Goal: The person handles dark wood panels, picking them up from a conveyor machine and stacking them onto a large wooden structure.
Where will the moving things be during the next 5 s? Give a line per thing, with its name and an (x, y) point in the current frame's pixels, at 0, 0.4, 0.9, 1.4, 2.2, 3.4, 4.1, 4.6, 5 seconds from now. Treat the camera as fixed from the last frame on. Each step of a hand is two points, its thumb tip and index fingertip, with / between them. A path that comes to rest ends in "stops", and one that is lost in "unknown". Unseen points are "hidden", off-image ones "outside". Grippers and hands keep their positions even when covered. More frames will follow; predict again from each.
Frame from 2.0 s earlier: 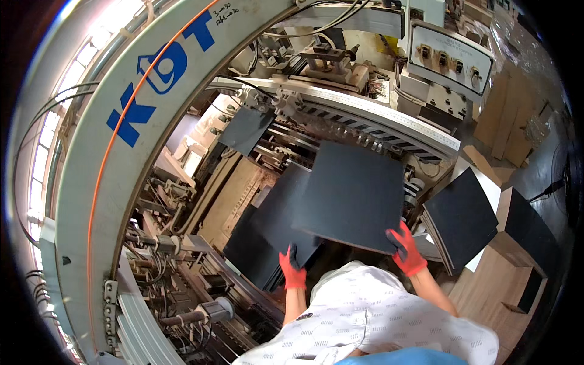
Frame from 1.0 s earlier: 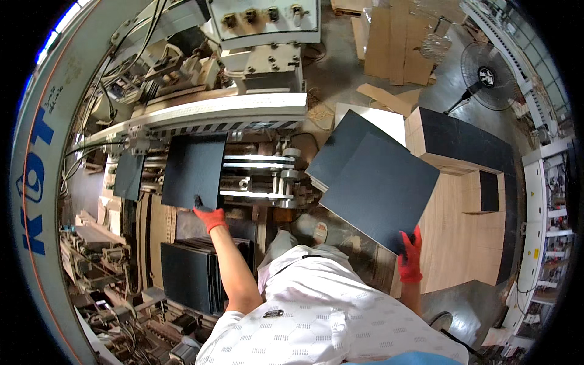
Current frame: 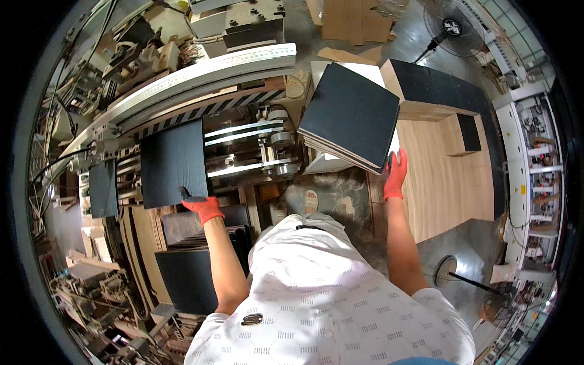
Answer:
dark square wood panel: (350, 113) (350, 113) (350, 113) (350, 113) (350, 113) (364, 120) (357, 118) stops
stack of dark wood panels: (349, 120) (349, 120) (349, 120) (349, 120) (349, 120) (360, 125) stops
left hand: (182, 188)/(186, 179) (186, 189)/(187, 181) (196, 187)/(179, 186) (180, 185)/(167, 193) (323, 131)/(305, 113) (343, 106)/(331, 80) (448, 97)/(486, 60) (467, 91)/(505, 59) (448, 58)/(476, 4)
right hand: (391, 153)/(397, 148) (337, 278)/(338, 280) (348, 247)/(350, 244) (350, 254)/(349, 255) (381, 212)/(380, 214) (380, 173)/(380, 149) (375, 167)/(382, 148) (383, 166)/(381, 146) (383, 157)/(382, 146)

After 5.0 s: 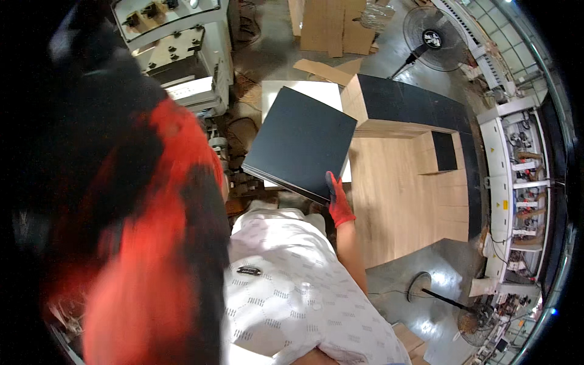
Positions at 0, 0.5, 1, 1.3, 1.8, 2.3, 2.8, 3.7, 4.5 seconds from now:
dark square wood panel: (301, 142) (303, 142) (313, 153) (316, 152) (332, 158) (308, 128) (313, 131) (317, 138) (312, 135)
stack of dark wood panels: (299, 147) (301, 146) (312, 157) (315, 157) (333, 163) (322, 114) (325, 115) (328, 123) (324, 122)
left hand: (226, 119)/(131, 47) (261, 155)/(261, 150) (275, 156)/(264, 158) (277, 122)/(267, 116) (291, 173)/(288, 172) (313, 165)/(315, 172) (297, 76)/(306, 64) (294, 83)/(300, 78) (271, 76)/(284, 76)
right hand: (328, 183)/(330, 170) (330, 201)/(323, 191) (329, 191)/(326, 185) (318, 196)/(311, 189) (375, 189)/(368, 182) (340, 133)/(358, 108) (348, 136)/(379, 110) (361, 168)/(374, 157) (356, 171)/(379, 153)

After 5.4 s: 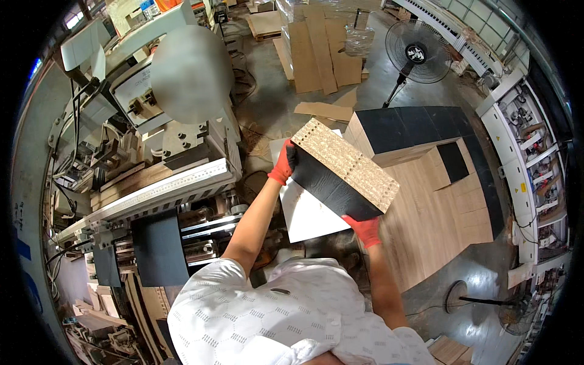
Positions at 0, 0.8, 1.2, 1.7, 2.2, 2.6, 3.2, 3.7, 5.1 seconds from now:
dark square wood panel: (330, 188) (316, 190) (338, 195) (363, 202) (386, 208) (413, 228) (444, 178) (451, 167) (458, 164)
stack of dark wood panels: (341, 173) (329, 171) (321, 179) (332, 198) (397, 192) (420, 226) (450, 176) (456, 163) (459, 160)
left hand: (290, 141)/(303, 137) (276, 150)/(284, 142) (252, 159)/(265, 149) (252, 204)/(258, 184) (325, 177)/(331, 169) (386, 202)/(386, 195) (440, 158)/(430, 157) (436, 172)/(430, 175) (449, 163)/(437, 171)
right hand: (343, 218)/(362, 199) (340, 220)/(364, 196) (345, 225)/(364, 198) (367, 231)/(374, 201) (416, 235)/(422, 209) (420, 248)/(419, 243) (452, 199)/(447, 198) (455, 192)/(451, 191) (448, 188)/(453, 186)

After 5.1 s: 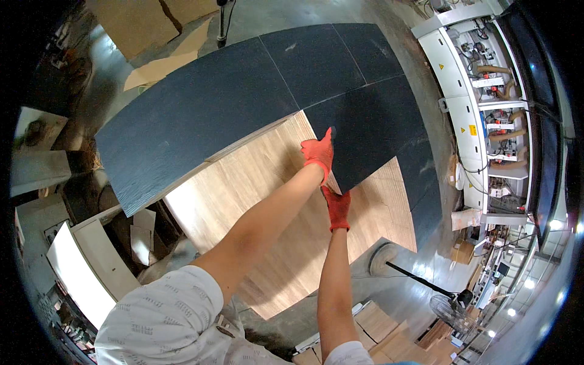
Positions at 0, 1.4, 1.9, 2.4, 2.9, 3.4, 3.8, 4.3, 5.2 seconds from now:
dark square wood panel: (351, 135) (225, 212) (259, 176) (254, 172) stops
stack of dark wood panels: (348, 140) (332, 139) (332, 139) (332, 139) (332, 139) (332, 139) (332, 139) hidden hidden
left hand: (331, 130)/(308, 143) (204, 233)/(203, 220) (242, 190)/(237, 186) (226, 200)/(221, 192) (205, 251)/(206, 247) (194, 265)/(183, 252) (178, 324)/(172, 315) (162, 352)/(159, 350) outside
right hand: (324, 186)/(337, 176) (228, 263)/(232, 258) (259, 216)/(259, 209) (296, 212)/(303, 204) (333, 147)/(342, 138) (262, 311)/(262, 311) (263, 293)/(265, 294) (214, 297)/(219, 296) outside

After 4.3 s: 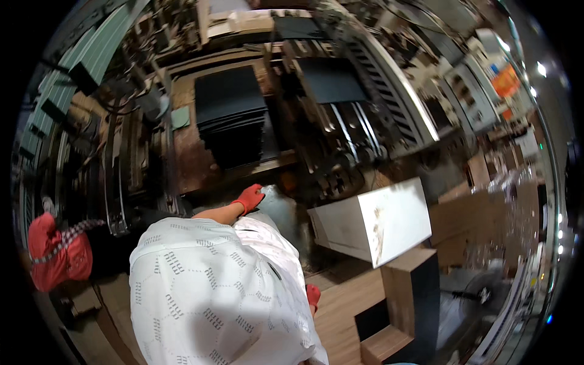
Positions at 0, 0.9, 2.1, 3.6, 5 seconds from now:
dark square wood panel: (331, 80) (331, 80) (366, 184) (400, 219) (407, 213)
dark square wood panel: (228, 92) (229, 97) (322, 94) (323, 80) (323, 79)
left hand: (263, 194)/(260, 187) (194, 137)/(194, 136) (299, 100)/(295, 101) (300, 87)/(303, 87) (301, 79)/(307, 83)
right hand: (308, 286)/(307, 289) (251, 132)/(263, 118) (349, 232)/(351, 229) (399, 265)/(397, 260) (405, 259)/(408, 255)

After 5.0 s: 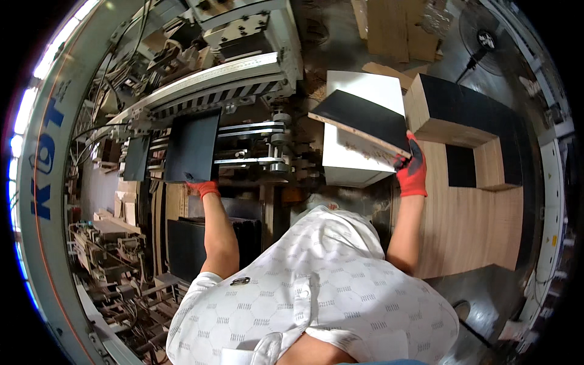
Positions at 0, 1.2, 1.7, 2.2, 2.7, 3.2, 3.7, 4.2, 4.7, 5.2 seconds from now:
dark square wood panel: (362, 121) (366, 126) (369, 122) (368, 122) (368, 123) (368, 125) (368, 125) (361, 135) (361, 134) (367, 136)
right hand: (414, 142)/(411, 134) (416, 143)/(412, 138) (415, 141)/(415, 134) (415, 142)/(415, 135) (415, 143)/(415, 136) (414, 147)/(414, 140) (414, 148)/(413, 141) (394, 164)/(397, 152) (395, 163)/(400, 151) (399, 167)/(405, 159)

